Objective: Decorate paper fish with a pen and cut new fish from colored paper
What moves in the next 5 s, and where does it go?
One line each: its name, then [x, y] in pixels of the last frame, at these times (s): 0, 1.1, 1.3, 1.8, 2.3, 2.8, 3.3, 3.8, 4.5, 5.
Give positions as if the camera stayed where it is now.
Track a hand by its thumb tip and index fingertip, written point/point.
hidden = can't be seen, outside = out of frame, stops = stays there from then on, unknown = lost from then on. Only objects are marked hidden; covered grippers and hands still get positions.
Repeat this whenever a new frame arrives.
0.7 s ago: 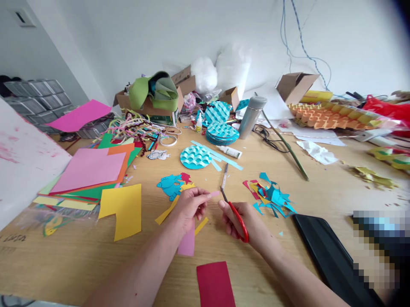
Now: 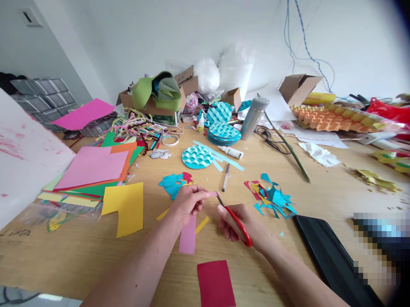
red-handled scissors: [234, 217] [229, 211] [235, 208] [245, 212] [237, 219] stops
small pink paper piece: [211, 194] [201, 189] [201, 189] [214, 191] [213, 196] stops
left hand: [214, 195]/[207, 195] [200, 184]/[199, 183] [203, 185]/[201, 184] [214, 191]/[210, 192] [217, 195]/[210, 195] stops
right hand: [214, 208]/[223, 230] [223, 205]/[233, 217] [233, 203]/[240, 204] [228, 200]/[243, 215] [215, 214]/[231, 235] [215, 215]/[230, 234] [214, 213]/[230, 233] stops

